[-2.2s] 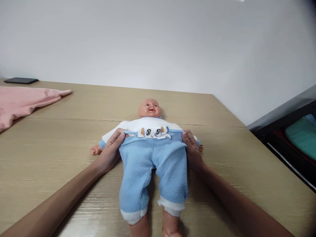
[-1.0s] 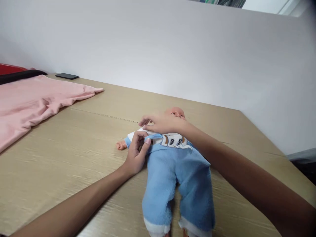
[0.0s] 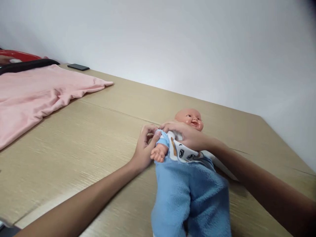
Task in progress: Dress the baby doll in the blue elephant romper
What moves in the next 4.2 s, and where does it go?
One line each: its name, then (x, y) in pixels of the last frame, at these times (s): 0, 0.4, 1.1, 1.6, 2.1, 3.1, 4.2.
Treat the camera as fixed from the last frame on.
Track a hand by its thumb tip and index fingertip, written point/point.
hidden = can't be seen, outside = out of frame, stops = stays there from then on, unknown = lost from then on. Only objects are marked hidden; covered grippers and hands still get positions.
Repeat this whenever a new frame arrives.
baby doll in white shirt: (189, 161) (189, 161) (188, 160) (190, 159) (188, 156) (181, 161) (190, 163)
right hand: (168, 142)/(163, 138) (164, 130)/(163, 132) (179, 127)/(180, 128) (180, 131)/(184, 134) (184, 132)/(189, 136) (240, 179)/(238, 163) (218, 167)/(215, 158)

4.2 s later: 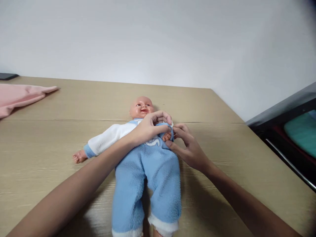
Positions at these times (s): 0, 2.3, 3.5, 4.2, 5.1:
baby doll in white shirt: (145, 147) (148, 148) (151, 149) stops
blue elephant romper: (146, 165) (147, 165) (151, 165) (150, 161) (150, 159)
left hand: (174, 131)/(170, 124) (154, 121)/(159, 119) (127, 141)/(124, 147) (139, 234)/(130, 211) unknown
right hand: (166, 142)/(164, 135) (189, 143)/(179, 136) (170, 140)/(172, 142) (174, 139)/(174, 139) (173, 141)/(173, 140)

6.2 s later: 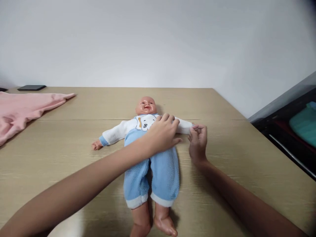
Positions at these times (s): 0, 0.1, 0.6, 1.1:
baby doll in white shirt: (149, 140) (149, 140) (148, 139) (150, 128)
blue elephant romper: (150, 155) (150, 155) (150, 155) (149, 148)
left hand: (181, 141)/(177, 128) (178, 136)/(177, 122) (183, 123)/(182, 113) (164, 93)/(158, 84)
right hand: (190, 128)/(192, 130) (193, 127)/(196, 130) (187, 129)/(190, 133) (183, 129)/(185, 132)

